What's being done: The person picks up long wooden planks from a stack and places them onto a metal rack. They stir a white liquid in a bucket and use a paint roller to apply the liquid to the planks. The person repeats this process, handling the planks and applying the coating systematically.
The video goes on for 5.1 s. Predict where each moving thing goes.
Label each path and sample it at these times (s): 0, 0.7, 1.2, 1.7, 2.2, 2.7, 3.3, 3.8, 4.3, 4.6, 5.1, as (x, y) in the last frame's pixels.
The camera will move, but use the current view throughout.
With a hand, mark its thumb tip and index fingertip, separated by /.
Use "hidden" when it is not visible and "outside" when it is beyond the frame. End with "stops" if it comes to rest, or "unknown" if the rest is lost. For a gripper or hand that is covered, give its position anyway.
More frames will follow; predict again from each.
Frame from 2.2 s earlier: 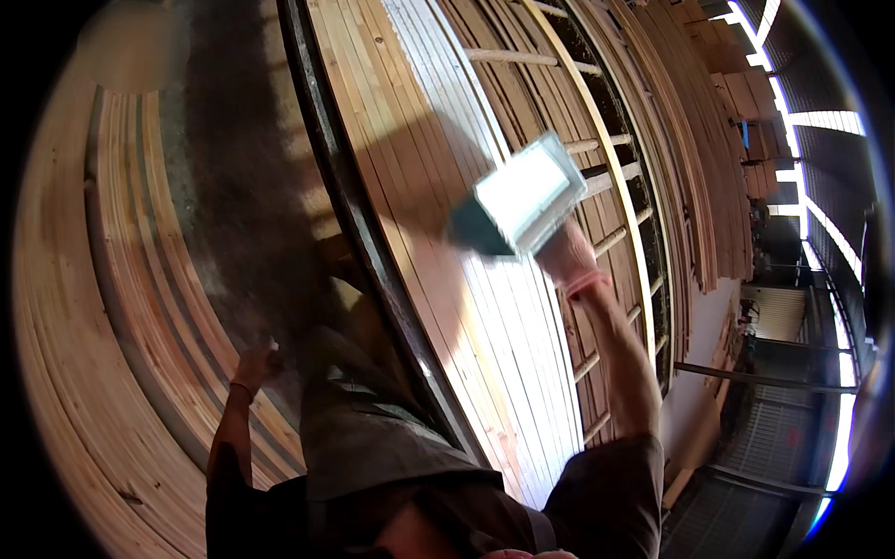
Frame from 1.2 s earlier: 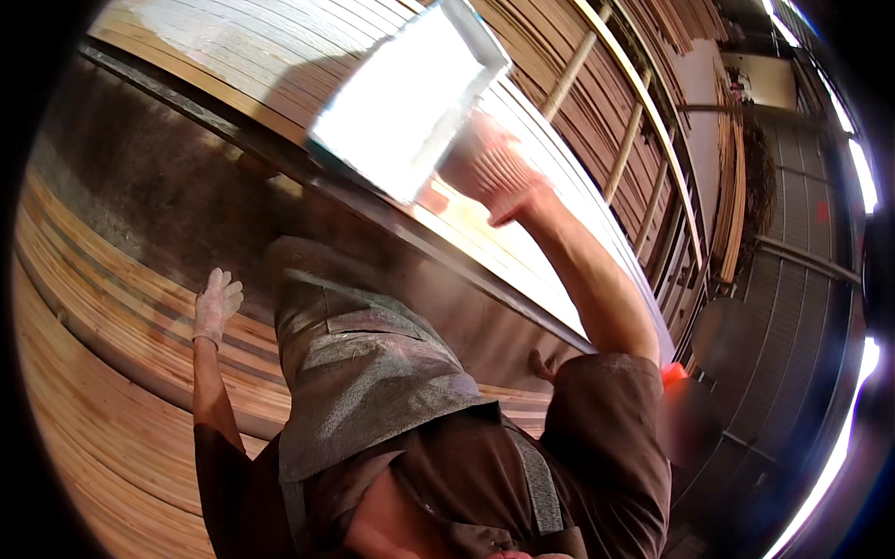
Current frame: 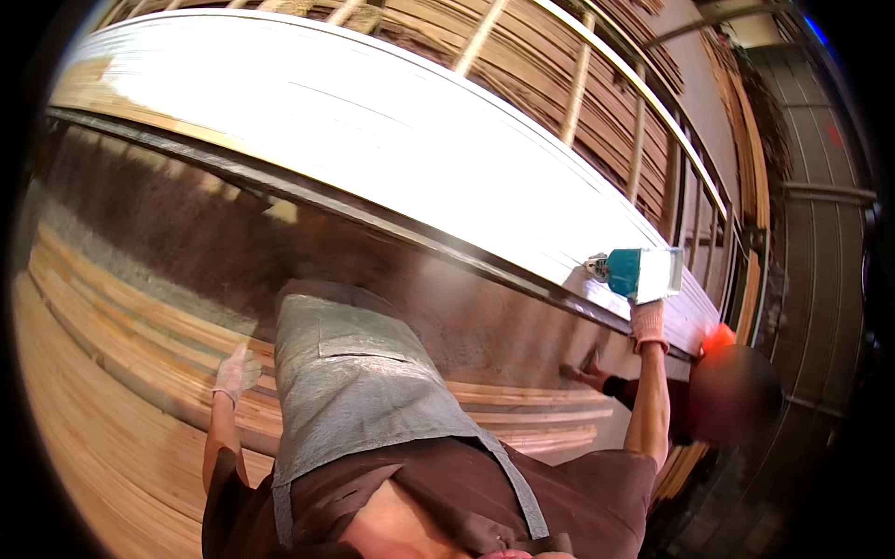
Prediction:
teal hopper glue roller: (638, 273) (425, 124) (640, 306) (617, 319) (654, 355) (525, 234) (252, 85) (192, 76) (103, 68) hidden (200, 52)
left hand: (242, 341)/(253, 352) (207, 306)/(215, 316) (254, 333)/(271, 343) (284, 319)/(286, 336) (302, 319)/(302, 333) (256, 357)/(263, 360) (123, 151)/(120, 138) (109, 106)/(108, 91) (57, 202)/(61, 196) (50, 153)/(53, 147) unknown
right hand: (637, 301)/(637, 291) (429, 174)/(430, 160) (624, 331)/(627, 318) (610, 357)/(611, 348) (646, 378)/(647, 363) (532, 269)/(527, 250) (269, 104)/(277, 97) (190, 97)/(200, 88) (105, 76)/(113, 71) (88, 93)/(93, 88) (185, 74)/(198, 62)

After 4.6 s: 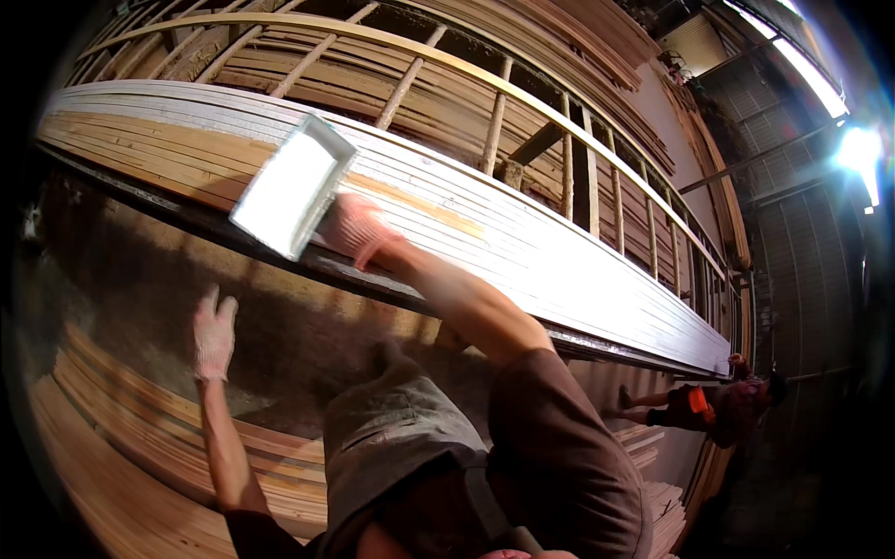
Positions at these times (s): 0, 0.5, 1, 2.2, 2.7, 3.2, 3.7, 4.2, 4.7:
teal hopper glue roller: (294, 186) (579, 270) (383, 156) (174, 130) (475, 164) (270, 77) (149, 56) (209, 115) (133, 93)
left hand: (230, 303)/(217, 288) (189, 208)/(177, 215) (201, 229)/(188, 223) (121, 318)/(124, 327) (141, 321)/(147, 334) (133, 336)/(141, 349) (117, 363)/(130, 372) (114, 338)/(113, 347) (90, 285)/(98, 296)
right hand: (349, 235)/(349, 227) (580, 290)/(575, 277) (398, 183)/(389, 170) (188, 159)/(196, 160) (453, 196)/(459, 197) (275, 101)/(278, 97) (149, 71)/(162, 66) (211, 125)/(216, 118) (135, 94)/(135, 94)

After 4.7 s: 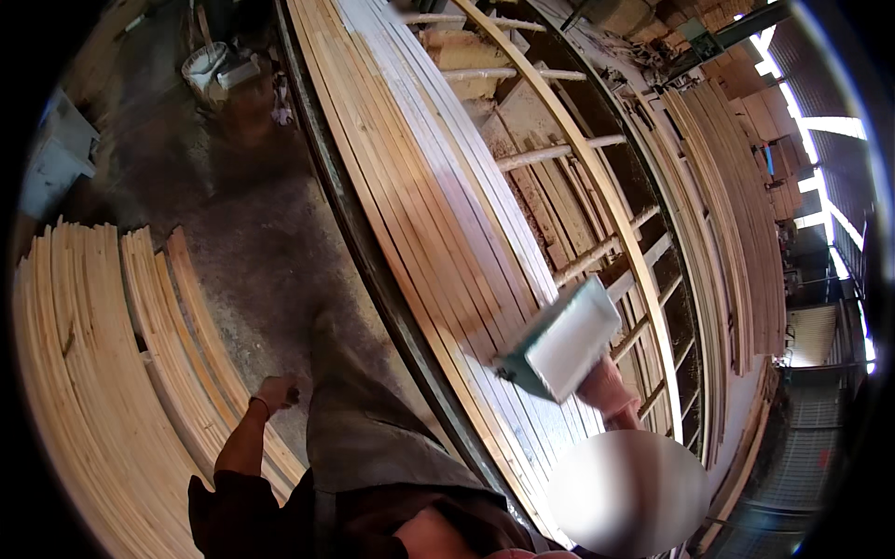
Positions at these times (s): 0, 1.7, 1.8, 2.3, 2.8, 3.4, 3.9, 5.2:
teal hopper glue roller: (559, 340) (367, 77) (402, 107) (536, 337) (574, 525) outside (573, 533) (402, 129)
left hand: (294, 376)/(296, 386) (223, 295)/(229, 306) (228, 289)/(236, 302) (259, 373)/(251, 384) (288, 430)/(277, 438) (264, 431)/(254, 443) (280, 428)/(271, 437) (207, 288)/(205, 302)
right hand: (569, 368)/(562, 350) (394, 103)/(404, 109) (417, 137)/(429, 139) (542, 385)/(544, 383) (567, 547)/(573, 538) outside (567, 554)/(573, 546) (402, 162)/(413, 164)

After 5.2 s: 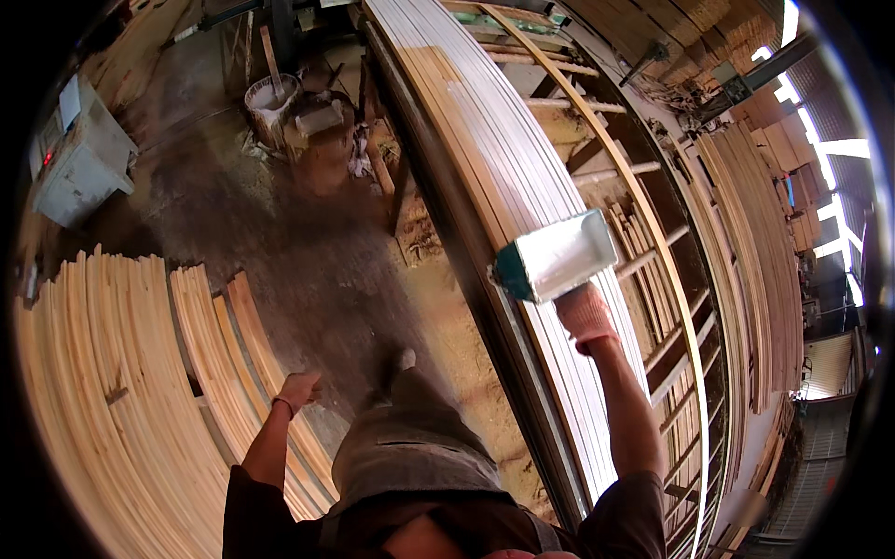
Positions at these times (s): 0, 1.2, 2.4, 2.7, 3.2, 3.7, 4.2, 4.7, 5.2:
teal hopper glue roller: (554, 257) (470, 44) (574, 189) (407, 51) (326, 101) (314, 83) (329, 85) stops
bunch of long wooden planks: (566, 198) (566, 198) (566, 198) (566, 198) (566, 198) (566, 198) (566, 198) (537, 157) (519, 188)
left hand: (320, 372)/(317, 384) (252, 172)/(241, 180) (292, 175)/(287, 195) (263, 193)/(261, 203) (205, 262)/(212, 283) (217, 227)/(213, 236) (276, 156)/(277, 171) (277, 172)/(270, 174) (300, 145)/(293, 147)
right hand: (556, 293)/(560, 290) (487, 95)/(491, 94) (557, 272)/(563, 261) (418, 113)/(434, 114) (344, 142)/(350, 145) (332, 133)/(346, 129) (478, 78)/(466, 94) (563, 129)/(540, 137) (578, 148)/(575, 160)

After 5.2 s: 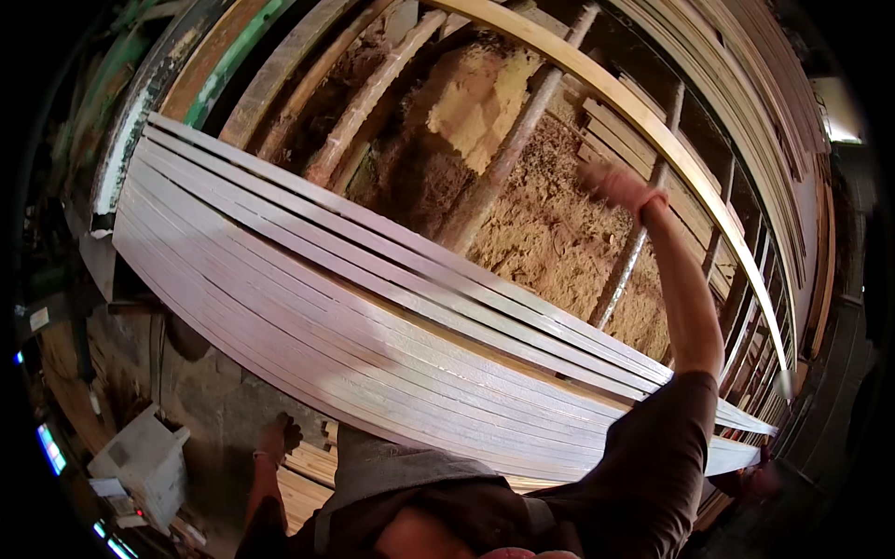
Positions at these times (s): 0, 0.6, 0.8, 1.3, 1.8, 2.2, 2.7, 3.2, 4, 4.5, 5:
bunch of long wooden planks: (531, 324) (567, 186) (605, 179) (619, 146) (622, 134) (617, 174) (600, 193) (665, 141) stops
bunch of long wooden planks: (503, 391) (503, 391) (503, 391) (503, 391) (503, 391) (503, 391) (503, 391) (503, 391) (516, 307) (615, 215) (631, 183)
left hand: (286, 415)/(287, 427) (297, 414)/(303, 425) (300, 404)/(307, 416) (289, 397)/(289, 410) (296, 397)/(300, 408) (299, 379)/(306, 385) (308, 392)/(315, 400) (307, 440)/(314, 449) (310, 410)/(312, 421) (308, 383)/(316, 394) (301, 384)/(306, 393)
right hand: (580, 176)/(579, 183) (627, 148)/(625, 177) (598, 252)/(575, 249) (632, 166)/(612, 151) (630, 156)/(616, 150) (609, 176)/(592, 172) (592, 210)/(578, 213) (606, 158)/(580, 163) (550, 277)/(537, 296) (590, 255)/(546, 260) (625, 189)/(612, 185)

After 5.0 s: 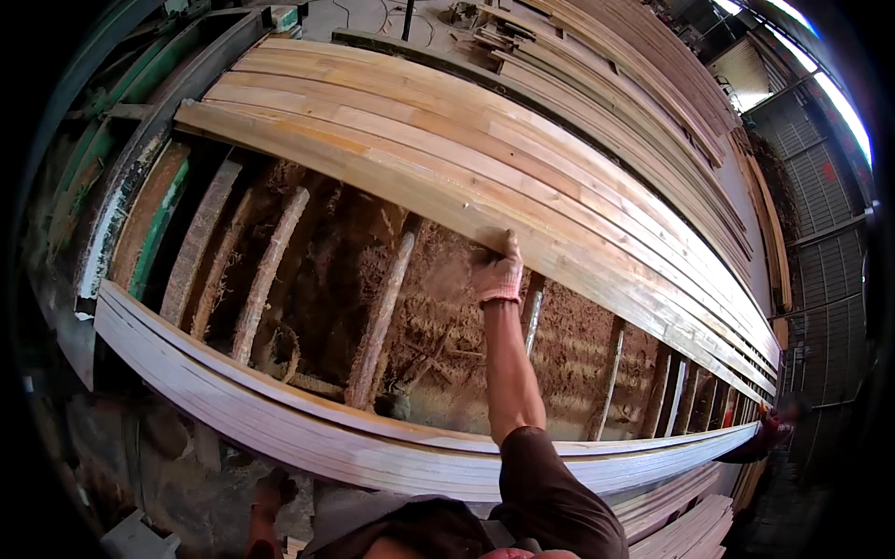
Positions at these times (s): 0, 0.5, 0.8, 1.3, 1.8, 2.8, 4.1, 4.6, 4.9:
bunch of long wooden planks: (510, 224) (482, 283) (491, 285) (452, 252) stops
bunch of long wooden planks: (461, 468) (461, 468) (461, 468) (461, 468) (383, 376) (494, 333) (398, 403) (378, 370) (397, 351)
left hand: (278, 468)/(285, 477) (286, 462)/(295, 467) (289, 475)/(301, 483) (300, 484)/(316, 487) (333, 403)/(345, 411) (251, 288)/(286, 263) (280, 409)/(299, 405) (317, 373)/(330, 368) (321, 342)/(338, 340)
right hand: (516, 233)/(505, 233) (499, 305)/(485, 305) (504, 308)/(491, 312) (440, 372)/(441, 380) (456, 345)/(473, 355) (493, 371)/(480, 348) (482, 460)/(464, 459) (494, 419)/(475, 419) (499, 389)/(480, 392)

